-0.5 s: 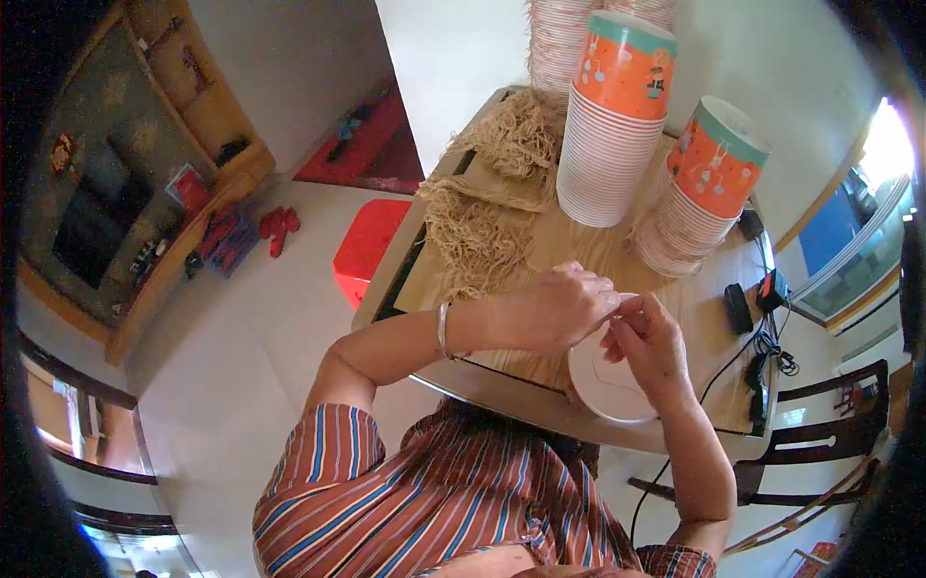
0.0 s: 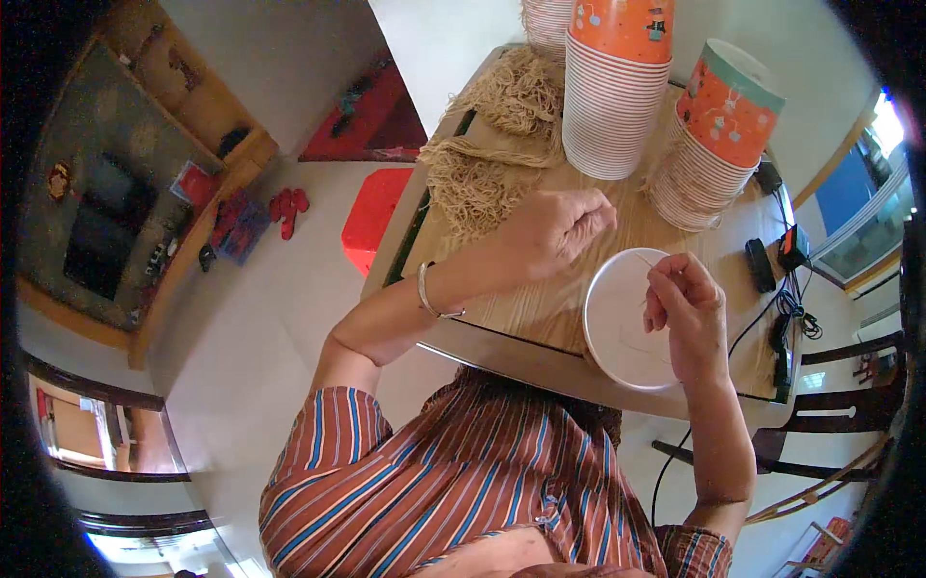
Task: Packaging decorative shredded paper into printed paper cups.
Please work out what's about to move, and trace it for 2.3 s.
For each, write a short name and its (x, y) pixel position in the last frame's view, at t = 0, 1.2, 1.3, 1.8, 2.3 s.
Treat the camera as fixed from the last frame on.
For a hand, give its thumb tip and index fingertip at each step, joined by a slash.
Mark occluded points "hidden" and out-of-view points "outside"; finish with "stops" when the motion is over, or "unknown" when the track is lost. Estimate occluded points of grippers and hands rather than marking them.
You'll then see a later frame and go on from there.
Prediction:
thin beige paper string: (647, 264) (628, 272) (627, 270) (633, 266) (636, 274)
left hand: (612, 220)/(605, 229) (636, 259)/(619, 271) (636, 255)/(621, 268) (634, 260)/(625, 265) (629, 268)/(626, 260)
right hand: (654, 275)/(655, 279) (637, 278)/(637, 275) (638, 274)/(637, 271) (641, 271)/(643, 268) (646, 277)/(647, 278)

